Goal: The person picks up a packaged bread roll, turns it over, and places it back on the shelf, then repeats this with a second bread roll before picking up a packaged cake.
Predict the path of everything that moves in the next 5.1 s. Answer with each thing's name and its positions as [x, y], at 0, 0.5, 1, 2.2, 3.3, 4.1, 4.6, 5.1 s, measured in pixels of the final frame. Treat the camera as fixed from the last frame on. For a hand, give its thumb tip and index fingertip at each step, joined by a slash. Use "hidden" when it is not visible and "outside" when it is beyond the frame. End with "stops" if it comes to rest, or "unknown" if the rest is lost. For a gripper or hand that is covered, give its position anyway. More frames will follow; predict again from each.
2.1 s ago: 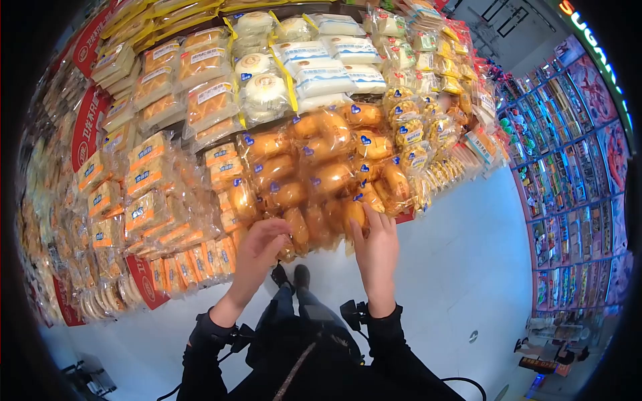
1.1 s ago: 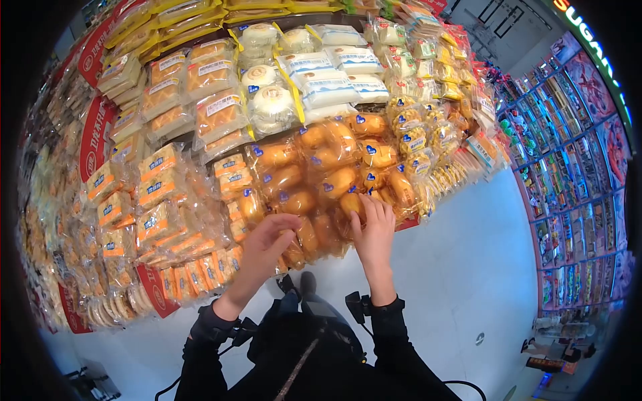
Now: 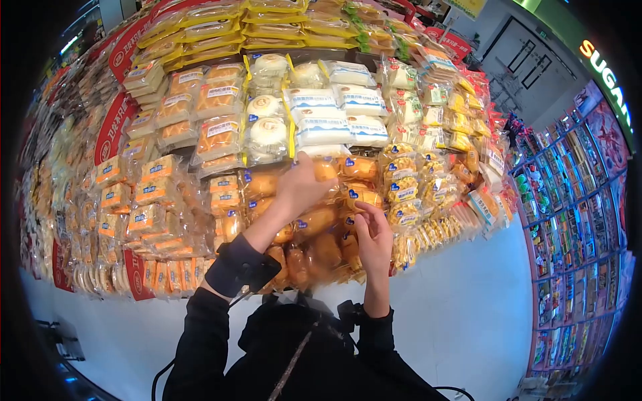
packaged golden bread roll: [325, 172] [325, 174] [300, 196] [274, 193] [276, 194] [282, 212] [282, 213] [281, 217]
left hand: [335, 181]/[305, 166] [326, 183]/[300, 156] [290, 207]/[279, 180] [239, 198]/[240, 172] [242, 191]/[250, 175] [244, 199]/[258, 186] stops
right hand: [356, 218]/[358, 205] [365, 210]/[363, 196] [330, 213]/[335, 197] [299, 197]/[304, 173] [304, 204]/[309, 182] [316, 199]/[311, 185] [322, 199]/[314, 191] [329, 198]/[314, 196]

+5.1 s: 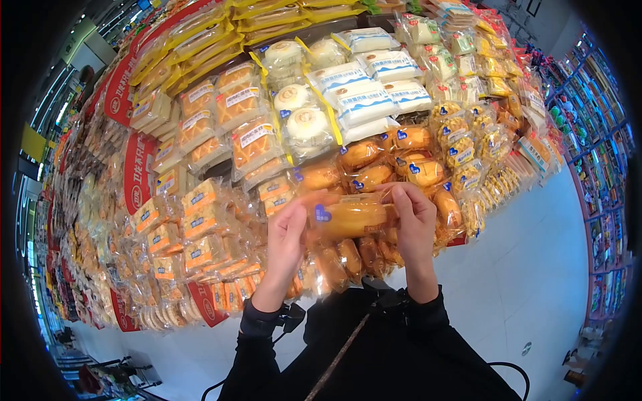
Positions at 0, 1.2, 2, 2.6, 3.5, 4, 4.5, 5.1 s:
packaged golden bread roll: [350, 218] [348, 206] [347, 205] [347, 207] [347, 211] [379, 245] [384, 246] [425, 224]
left hand: [309, 207]/[321, 188] [310, 209]/[319, 190] [310, 213]/[316, 187] [311, 212]/[318, 189] [317, 225]/[315, 194] [352, 248]/[364, 226] [363, 240]/[372, 220] [351, 227]/[350, 203]
right hand: [399, 187]/[381, 187] [392, 203]/[381, 181] [392, 205]/[379, 181] [392, 204]/[378, 182] [384, 214]/[378, 189] [395, 267]/[397, 237] [392, 265]/[394, 240] [431, 236]/[440, 216]

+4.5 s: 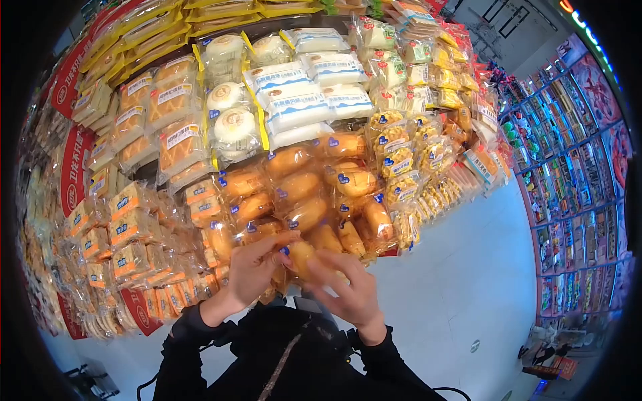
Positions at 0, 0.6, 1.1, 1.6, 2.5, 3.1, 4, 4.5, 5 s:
packaged golden bread roll: [306, 261] [350, 239] [342, 235] stops
packaged golden bread roll: [298, 187] [298, 187] [298, 187] [298, 187] [298, 187] [277, 204] [247, 223] [248, 226] [253, 229]
left hand: [283, 254]/[292, 234] [269, 241]/[269, 215] [269, 243]/[269, 219] [266, 245]/[266, 225] [277, 230]/[264, 222] [245, 214]/[237, 205] [197, 254]/[185, 217] [202, 254]/[192, 220] [208, 255]/[200, 223]
right hand: [313, 282]/[312, 258] [356, 252]/[367, 231] [345, 250]/[355, 231] [341, 250]/[354, 226] [325, 239]/[321, 230] [333, 231]/[334, 214] [270, 242]/[274, 209] [270, 250]/[272, 218] [281, 250]/[284, 223]

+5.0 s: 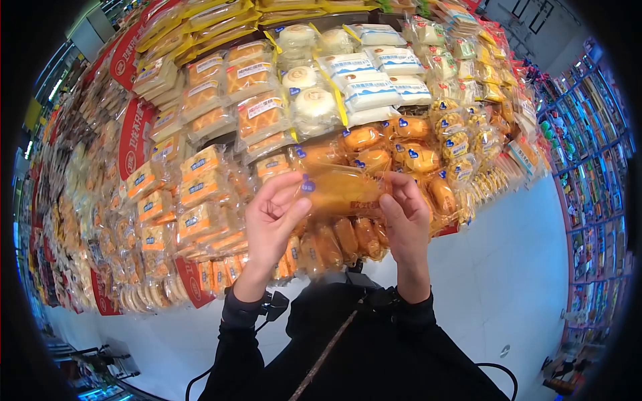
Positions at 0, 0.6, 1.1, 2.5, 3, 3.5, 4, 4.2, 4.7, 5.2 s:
packaged golden bread roll: [340, 190] [340, 188] [361, 182] [362, 190] [377, 178] stops
left hand: [307, 204]/[299, 174] [309, 201]/[300, 174] [332, 191]/[325, 164] [346, 210]/[336, 194] [373, 188]/[360, 176] [378, 187]/[361, 174] [384, 198]/[376, 182] [401, 235]/[399, 209] [383, 237]/[397, 211] [353, 218]/[350, 194]
right hand: [381, 197]/[383, 175] [382, 194]/[383, 173] [400, 195]/[404, 165] [437, 196]/[443, 176] [451, 186]/[451, 170] [450, 186]/[448, 173] [425, 216]/[431, 193] [418, 222]/[422, 200] [416, 220]/[418, 200] [417, 217]/[422, 196]

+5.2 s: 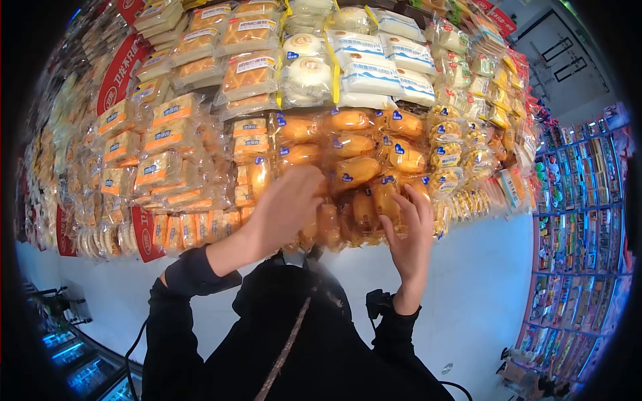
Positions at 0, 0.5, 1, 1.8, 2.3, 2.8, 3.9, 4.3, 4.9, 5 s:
packaged oblong golden cake: [259, 177] [260, 182] [263, 160] [323, 146] [312, 160] [318, 171] [330, 167] [310, 173] stops
left hand: [318, 201]/[320, 175] [264, 177]/[257, 156] [260, 169]/[259, 143] [282, 163]/[273, 119] [285, 165]/[285, 136] [292, 172]/[290, 141] [304, 184]/[296, 131] [293, 179]/[301, 146] [294, 159]/[298, 147] [294, 150]/[296, 147]
right hand: [388, 217]/[398, 197] [324, 205]/[327, 185] [305, 197]/[308, 170] [352, 160]/[359, 140] [336, 185]/[355, 151] [344, 192]/[362, 155] [370, 186]/[372, 157] [348, 182]/[356, 144] [342, 168]/[345, 148] [340, 168]/[345, 151]

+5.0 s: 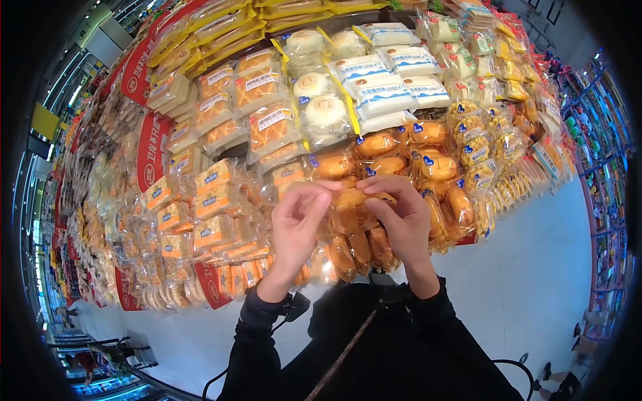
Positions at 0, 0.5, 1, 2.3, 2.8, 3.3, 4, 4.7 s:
packaged oblong golden cake: [348, 211] [346, 219] [358, 190] [350, 204] [353, 203] [354, 212] [350, 209] [359, 209]
left hand: [326, 197]/[327, 194] [320, 187]/[325, 188] [331, 217]/[311, 174] [334, 228]/[315, 190] [314, 215]/[308, 185] [331, 233]/[335, 211] [334, 230]/[317, 193] [335, 229]/[312, 185]
right hand: [369, 203]/[370, 187] [368, 204]/[370, 203] [404, 181]/[405, 183] [387, 200]/[384, 173] [394, 205]/[398, 183] [396, 203]/[382, 185] [380, 228]/[390, 180] [386, 230]/[403, 191]

